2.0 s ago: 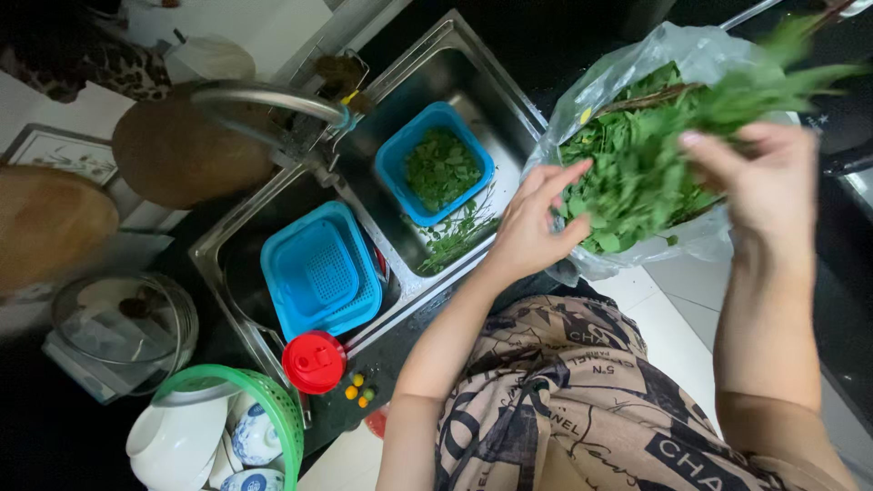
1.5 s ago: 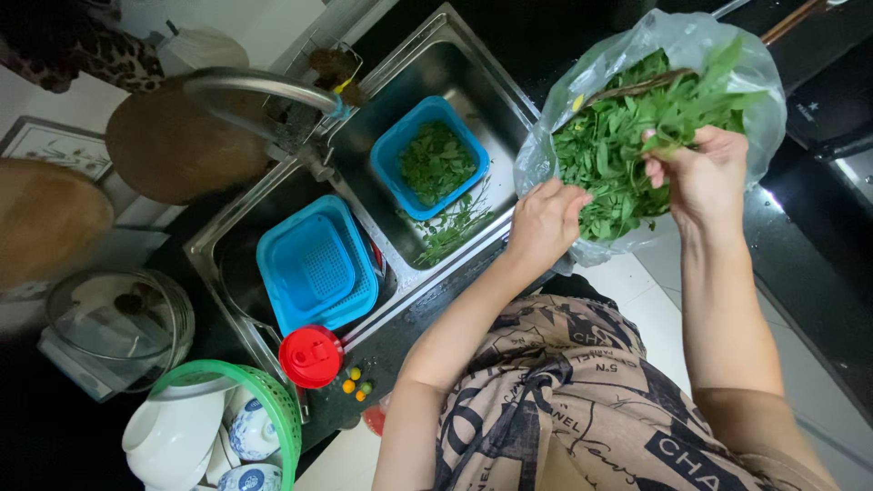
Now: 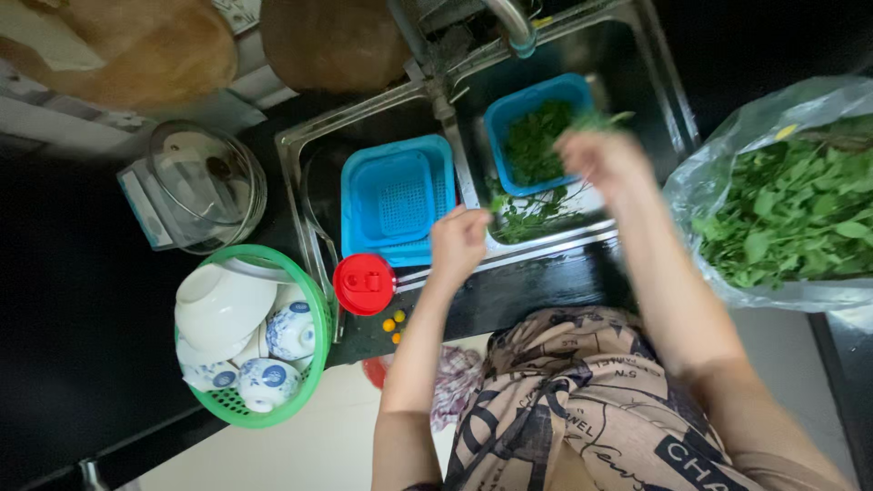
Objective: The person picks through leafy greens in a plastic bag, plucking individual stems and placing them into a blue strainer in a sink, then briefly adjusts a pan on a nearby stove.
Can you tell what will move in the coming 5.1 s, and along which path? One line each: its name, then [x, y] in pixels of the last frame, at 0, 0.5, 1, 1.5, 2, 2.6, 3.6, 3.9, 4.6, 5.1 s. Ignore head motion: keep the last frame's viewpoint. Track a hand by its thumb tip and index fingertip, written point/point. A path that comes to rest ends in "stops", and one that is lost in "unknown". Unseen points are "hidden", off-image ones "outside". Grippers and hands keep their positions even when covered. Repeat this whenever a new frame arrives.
leafy green sprig: [510, 203] [540, 161] [527, 216] hidden hidden hidden hidden hidden hidden hidden
leafy green sprig: hidden hidden hidden hidden [776, 232] [859, 211] [553, 217] [469, 220] [509, 146] [476, 191]
left hand: [484, 218]/[489, 216] [518, 192]/[514, 178] [513, 219]/[511, 210] [572, 227]/[573, 224] [721, 247]/[725, 225] [771, 230]/[796, 183] [523, 217]/[522, 221] [435, 228]/[441, 218] [486, 173]/[488, 179] [474, 207]/[478, 210]
right hand: [562, 140]/[558, 134] [542, 159]/[539, 156] [564, 128]/[584, 111] [631, 187]/[627, 164] [778, 245]/[798, 229] outside [563, 216]/[571, 209] [684, 113]/[661, 91] [491, 156]/[491, 154] [564, 120]/[568, 111]

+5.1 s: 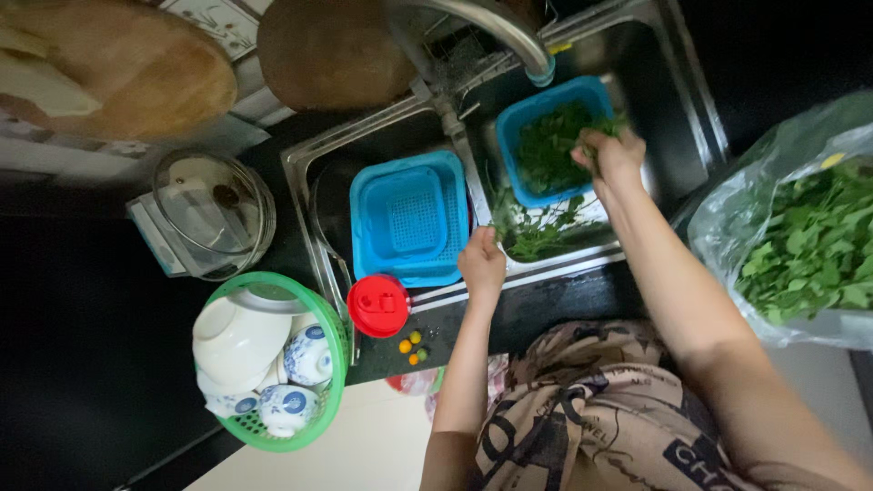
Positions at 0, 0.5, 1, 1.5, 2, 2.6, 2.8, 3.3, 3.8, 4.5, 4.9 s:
leafy green sprig: hidden hidden hidden [816, 256] [791, 200] [765, 234] [761, 243] [771, 244] [728, 248] [686, 263] [605, 187]
left hand: [491, 228]/[495, 231] [551, 244]/[539, 240] [572, 239]/[576, 229] [797, 298]/[807, 230] [724, 233]/[710, 237] [710, 272]/[731, 259] [696, 274]/[712, 263] [734, 262]/[732, 249] [662, 240]/[662, 233] [625, 264]/[632, 257] [553, 225]/[561, 224]
right hand: [584, 136]/[587, 126] [552, 150]/[549, 137] [869, 323]/[860, 284] [822, 270]/[832, 252] outside [744, 256]/[741, 253] [843, 251]/[851, 258] [822, 287]/[823, 282] [802, 304]/[800, 293] [726, 262]/[719, 266] [690, 277]/[685, 276]

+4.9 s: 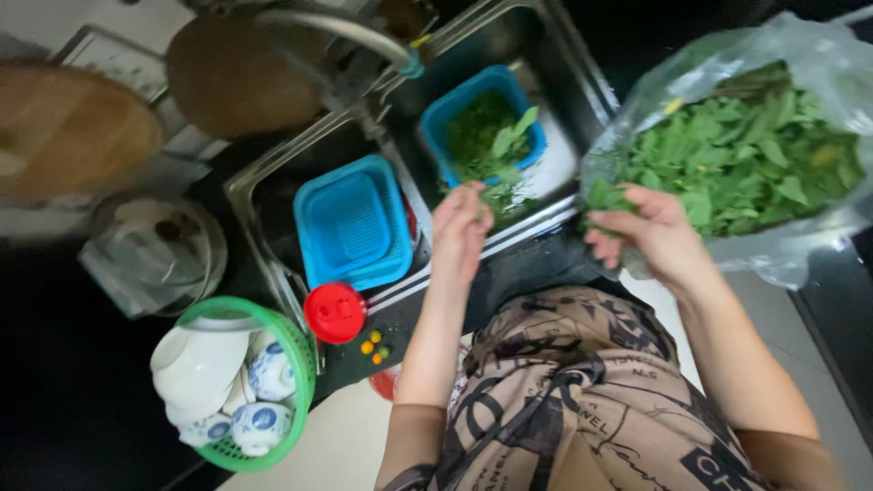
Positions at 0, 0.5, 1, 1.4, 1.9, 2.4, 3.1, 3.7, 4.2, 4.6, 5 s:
leafy green sprig: [507, 150] [483, 167] [491, 208] hidden hidden hidden hidden hidden hidden hidden hidden
small leafy green sprig: hidden hidden hidden hidden [643, 194] [613, 196] hidden hidden hidden hidden hidden
left hand: [469, 196]/[477, 194] [462, 193]/[461, 187] [480, 218]/[476, 212] [514, 211]/[507, 184] [638, 164]/[632, 156] [588, 198]/[587, 184] [529, 223]/[513, 203] [602, 193]/[600, 191] [614, 211]/[622, 201] [607, 212]/[612, 203] [566, 208]/[575, 198]
right hand: [597, 218]/[592, 217] [471, 194]/[470, 190] [512, 127]/[515, 109] [465, 178]/[466, 137] [743, 205]/[746, 189] [596, 207]/[586, 193] [733, 173]/[734, 163] [659, 215]/[641, 199] [633, 194]/[629, 219] [628, 211]/[629, 199] [756, 164]/[762, 163]

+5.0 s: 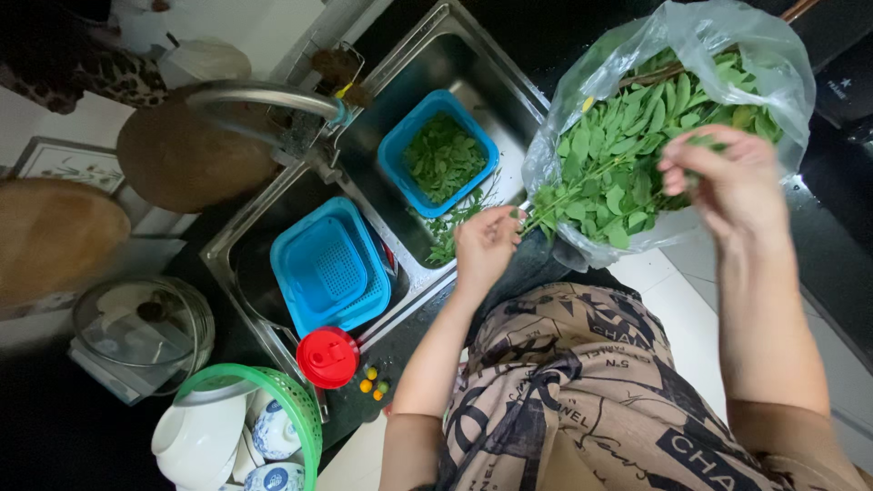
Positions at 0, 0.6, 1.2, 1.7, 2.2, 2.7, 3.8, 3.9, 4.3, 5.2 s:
large leafy green branch: [621, 147] [621, 147] [669, 97] [630, 99] [429, 136] [358, 197] [396, 136] [399, 148] [409, 148] [379, 160]
left hand: [514, 219]/[520, 208] [542, 237]/[528, 224] [533, 189]/[535, 192] [523, 209]/[530, 201] [422, 231]/[432, 235] [381, 290]/[388, 288] [418, 225]/[425, 219] [408, 222]/[414, 215] [410, 231]/[416, 225] [390, 238]/[386, 230]
right hand: [671, 148]/[675, 147] [644, 161]/[645, 154] [647, 197]/[641, 183] [540, 200]/[537, 201] [428, 233]/[428, 229] [410, 171]/[411, 175] [406, 205]/[410, 204] [404, 208]/[407, 206] [423, 201]/[423, 197] [403, 197]/[400, 183]

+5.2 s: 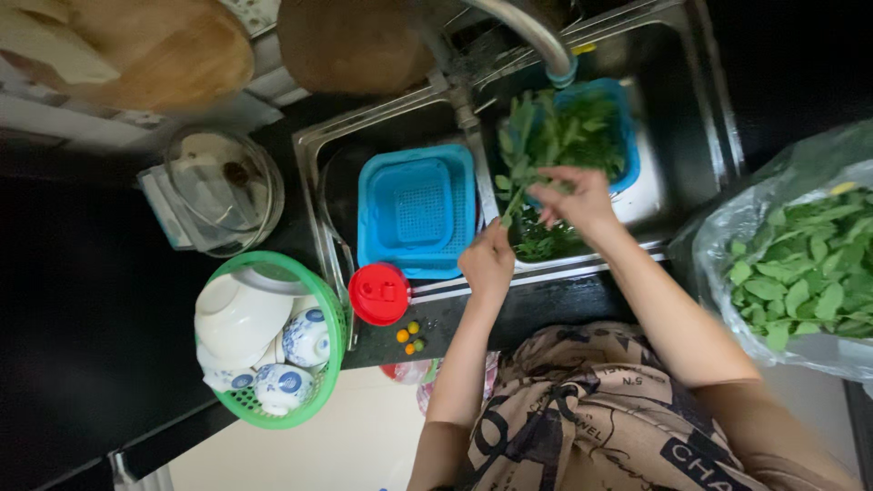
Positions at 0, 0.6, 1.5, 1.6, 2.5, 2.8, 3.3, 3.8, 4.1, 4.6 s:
large leafy green branch: [546, 147] [538, 156] [545, 167] [543, 168] [535, 170] [532, 177] [534, 214] [486, 279] [525, 270] hidden
left hand: [501, 226]/[499, 216] [476, 252]/[473, 243] [498, 247]/[497, 238] [495, 260]/[495, 253] [499, 257]/[512, 258] [493, 277]/[502, 277] [498, 269]/[494, 263] [464, 315]/[464, 308] [499, 284]/[500, 282] [583, 246]/[579, 225]
right hand: [537, 192]/[539, 176] [609, 139]/[600, 141] [554, 169]/[553, 169] [569, 154]/[569, 152] [529, 203]/[529, 195] [592, 134]/[587, 136] [545, 187]/[537, 188] [607, 130]/[606, 128] [589, 133]/[605, 110] [868, 328]/[865, 283]

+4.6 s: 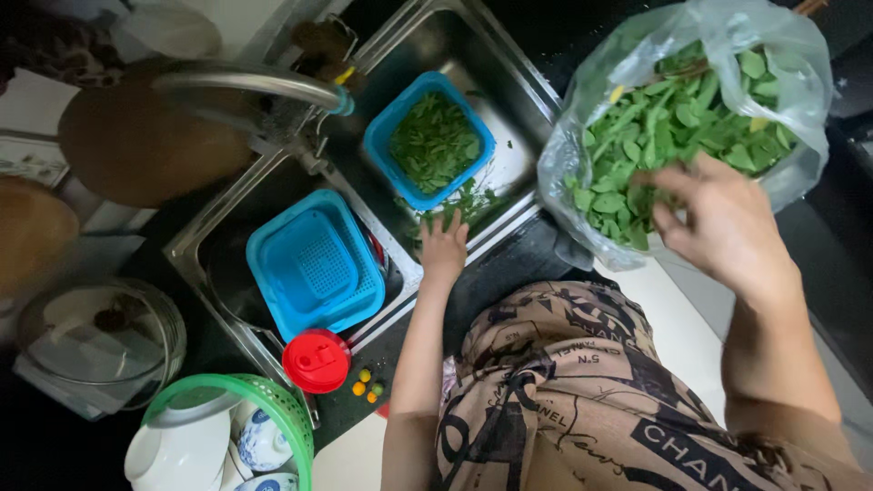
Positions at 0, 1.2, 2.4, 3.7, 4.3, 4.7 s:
leafy green sprig: hidden [541, 182] [476, 242] [459, 221] [466, 251] [417, 132]
left hand: [466, 227]/[456, 210] [536, 205]/[527, 198] [396, 211]/[398, 217] [447, 215]/[452, 204] [392, 208]/[401, 207] [427, 235]/[421, 220]
right hand: [652, 205]/[633, 170] [664, 209]/[656, 187] [463, 213]/[458, 232] [465, 230]/[468, 241] [449, 226]/[450, 239] [401, 148]/[420, 115]

